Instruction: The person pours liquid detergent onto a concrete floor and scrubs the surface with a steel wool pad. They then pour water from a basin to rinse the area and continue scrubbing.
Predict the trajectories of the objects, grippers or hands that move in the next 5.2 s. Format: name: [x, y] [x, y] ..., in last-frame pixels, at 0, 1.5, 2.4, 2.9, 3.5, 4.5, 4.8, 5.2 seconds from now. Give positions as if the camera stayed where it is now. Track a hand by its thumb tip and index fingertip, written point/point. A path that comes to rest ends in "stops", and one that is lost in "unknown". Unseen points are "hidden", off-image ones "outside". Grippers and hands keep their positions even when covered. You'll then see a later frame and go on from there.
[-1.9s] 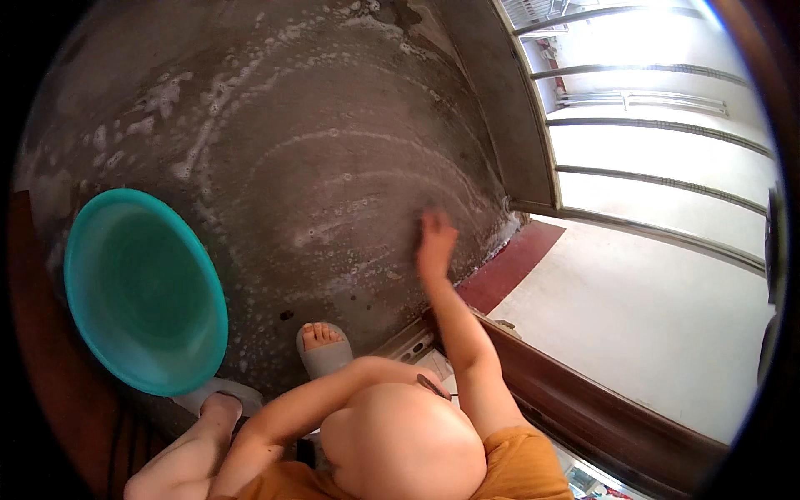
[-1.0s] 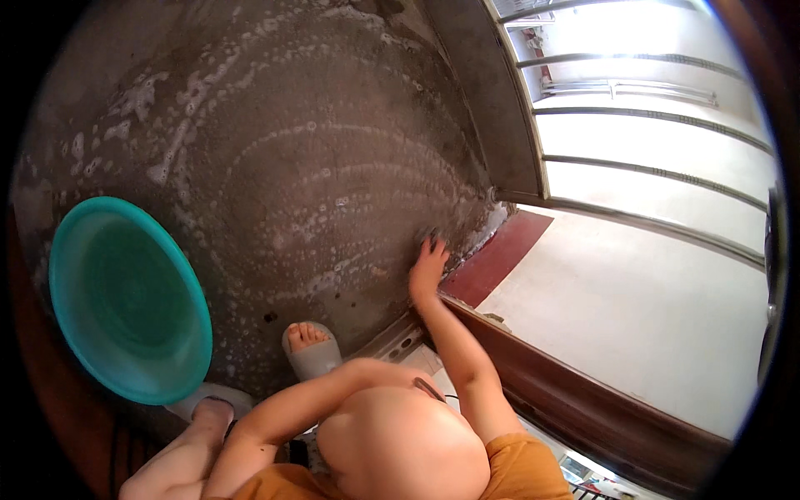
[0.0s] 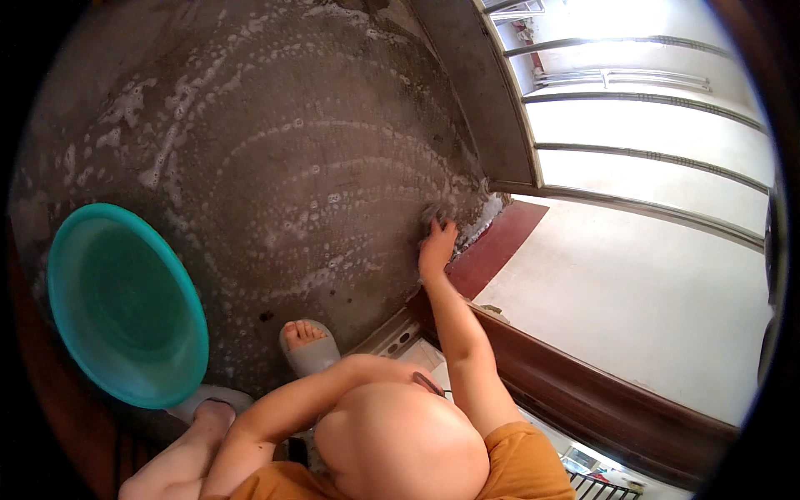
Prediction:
steel wool pad: [434, 222] [449, 211] [389, 269] [459, 238] [448, 254] [413, 140] [481, 220] [429, 211]
left hand: [431, 405]/[437, 411] [445, 391]/[452, 396] [436, 403]/[443, 409] [426, 411]/[432, 416] [436, 401]/[443, 404] [457, 385]/[463, 388] [461, 394]/[463, 397] [453, 384]/[457, 390]
right hand: [430, 235]/[433, 220] [448, 217]/[449, 213] [393, 271]/[398, 263] [459, 240]/[462, 239] [437, 250]/[446, 246] [410, 154]/[421, 147] [476, 215]/[483, 217] [426, 217]/[429, 204]

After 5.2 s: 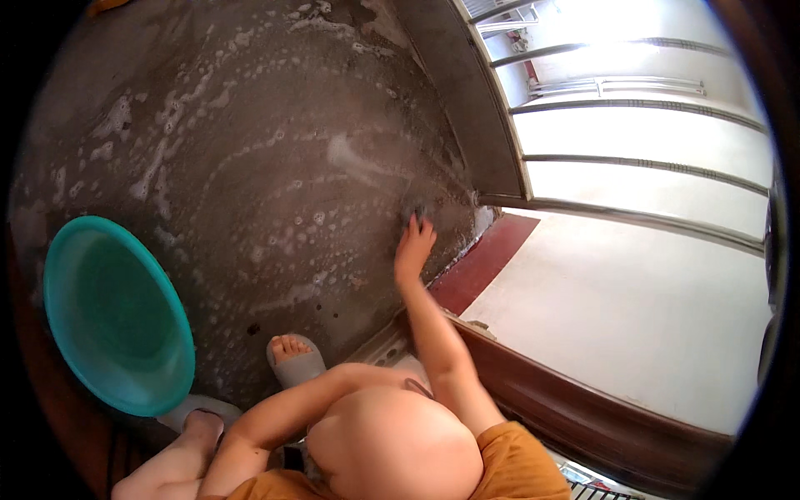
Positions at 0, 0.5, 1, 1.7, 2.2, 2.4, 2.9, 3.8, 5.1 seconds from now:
steel wool pad: [416, 219] [458, 193] [430, 210] [429, 228] [357, 323] [379, 298] [365, 275] [354, 278] [297, 200]
left hand: [420, 411]/[427, 417] [417, 410]/[428, 416] [417, 401]/[429, 407] [406, 434]/[414, 439] [410, 426]/[421, 437] [407, 419]/[420, 430] [402, 424]/[407, 433] [397, 430]/[400, 437] [349, 441]/[359, 446]
right hand: [413, 225]/[416, 212] [454, 197]/[457, 187] [432, 217]/[436, 209] [424, 236]/[432, 225] [356, 334]/[360, 322] [385, 305]/[385, 296] [360, 283]/[367, 273] [359, 285]/[361, 277] [301, 211]/[303, 201]

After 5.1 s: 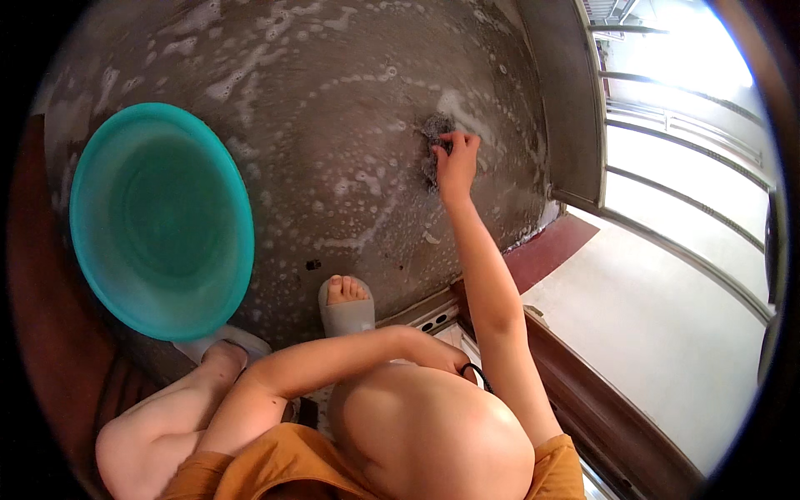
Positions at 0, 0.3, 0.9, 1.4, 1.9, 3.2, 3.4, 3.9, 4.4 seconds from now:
steel wool pad: [438, 141] [392, 247] [382, 117] [255, 249] [375, 97] [91, 108] [89, 83] [90, 40] outside
left hand: [465, 393]/[464, 400] [451, 392]/[453, 397] [455, 397]/[456, 397] [435, 378]/[435, 382] [435, 386]/[438, 391] unknown
right hand: [438, 153]/[445, 144] [399, 257]/[401, 247] [386, 137]/[388, 124] [267, 260]/[260, 249] [376, 106]/[384, 98] [98, 134]/[88, 113] [98, 193]/[84, 180] [91, 49]/[91, 42] outside

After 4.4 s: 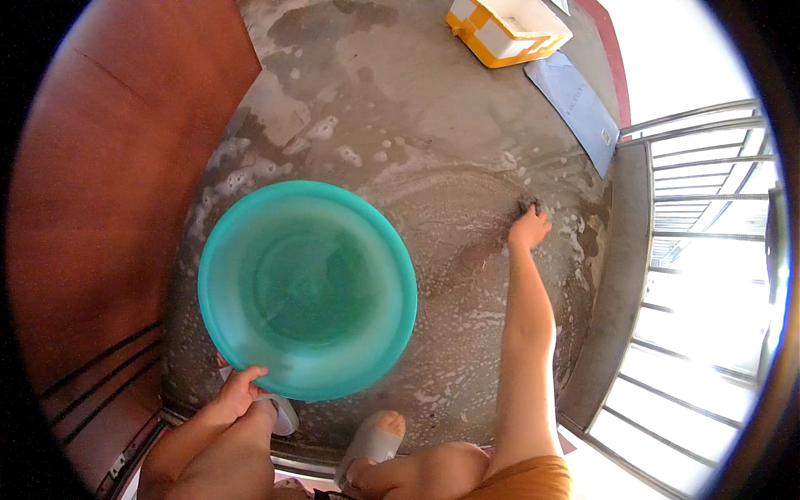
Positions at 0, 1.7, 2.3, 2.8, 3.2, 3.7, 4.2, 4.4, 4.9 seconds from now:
steel wool pad: [528, 211] [417, 106] [341, 187] [310, 198] [496, 230] [410, 327] [560, 332] [560, 253] [565, 249]
teal plastic basin: [308, 290] [253, 301] [252, 311] [253, 313] [252, 308] [269, 300] [290, 315] [295, 311] [310, 305]
left hand: [262, 370]/[263, 356] [199, 376]/[205, 358] [200, 400]/[209, 381] [203, 420]/[209, 398] [200, 412]/[202, 385] [236, 418]/[234, 391] [285, 423]/[279, 398] [288, 417]/[281, 391] [327, 420]/[316, 394]
right hand: [521, 211]/[524, 200] [418, 116]/[423, 107] [357, 205]/[345, 190] [321, 221]/[312, 203] [486, 244]/[486, 226] [403, 348]/[396, 326] [556, 334]/[563, 331] [552, 259]/[560, 248] [560, 256]/[562, 246]

